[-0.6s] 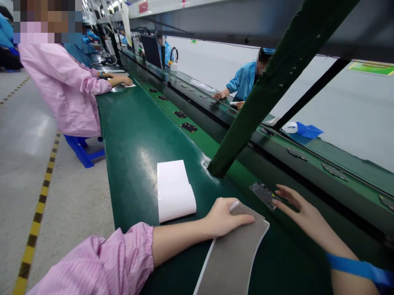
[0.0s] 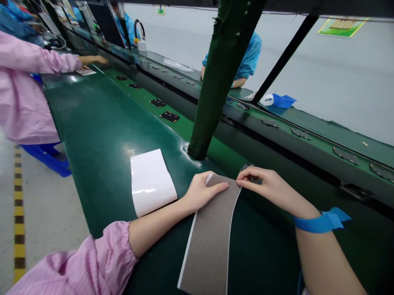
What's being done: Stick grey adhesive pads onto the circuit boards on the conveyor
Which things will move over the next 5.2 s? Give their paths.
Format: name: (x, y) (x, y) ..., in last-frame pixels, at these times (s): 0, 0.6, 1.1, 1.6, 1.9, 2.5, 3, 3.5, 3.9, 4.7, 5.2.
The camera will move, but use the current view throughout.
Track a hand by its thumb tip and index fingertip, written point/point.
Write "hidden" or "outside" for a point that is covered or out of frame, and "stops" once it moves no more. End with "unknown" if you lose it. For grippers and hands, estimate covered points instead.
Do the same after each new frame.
grey adhesive pad sheet: (211, 234) (211, 233) (212, 230) (215, 223) (215, 220) (222, 220) (224, 214) (225, 212) (220, 232) (219, 231) (217, 232)
black circuit board: (170, 116) (170, 116) (170, 116) (170, 116) (170, 116) (170, 116) (170, 116) (170, 116) (170, 116) (216, 152) (222, 157)
small grey adhesive pad: (238, 182) (248, 159) (228, 156) (227, 156) (227, 157) (229, 158) (229, 158) (230, 157) (237, 157) hidden hidden
left hand: (230, 184)/(220, 186) (228, 183)/(220, 184) (230, 182)/(220, 185) (233, 185)/(219, 187) (233, 186)/(223, 185) (235, 192)/(231, 185) (235, 191)/(231, 181) (235, 192)/(229, 181) (235, 188)/(226, 186) (237, 192)/(230, 187) (236, 192)/(231, 187)
right hand: (235, 180)/(237, 185) (249, 167)/(248, 161) (229, 180)/(226, 156) (230, 180)/(224, 158) (231, 181)/(223, 160) (233, 183)/(225, 160) (234, 183)/(227, 160) (235, 182)/(228, 160) (239, 167)/(235, 161) (223, 148)/(223, 152) (228, 153)/(228, 157)

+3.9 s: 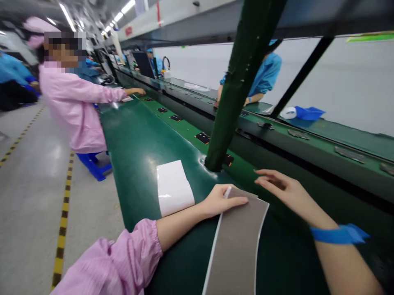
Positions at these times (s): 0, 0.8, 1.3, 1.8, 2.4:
black circuit board: (227, 160) (234, 166) (240, 170) (246, 176) (254, 175)
right hand: (257, 181)/(253, 175) (241, 162)/(241, 166) (246, 167)/(247, 171) (253, 173)/(257, 173) (244, 181)/(249, 157)

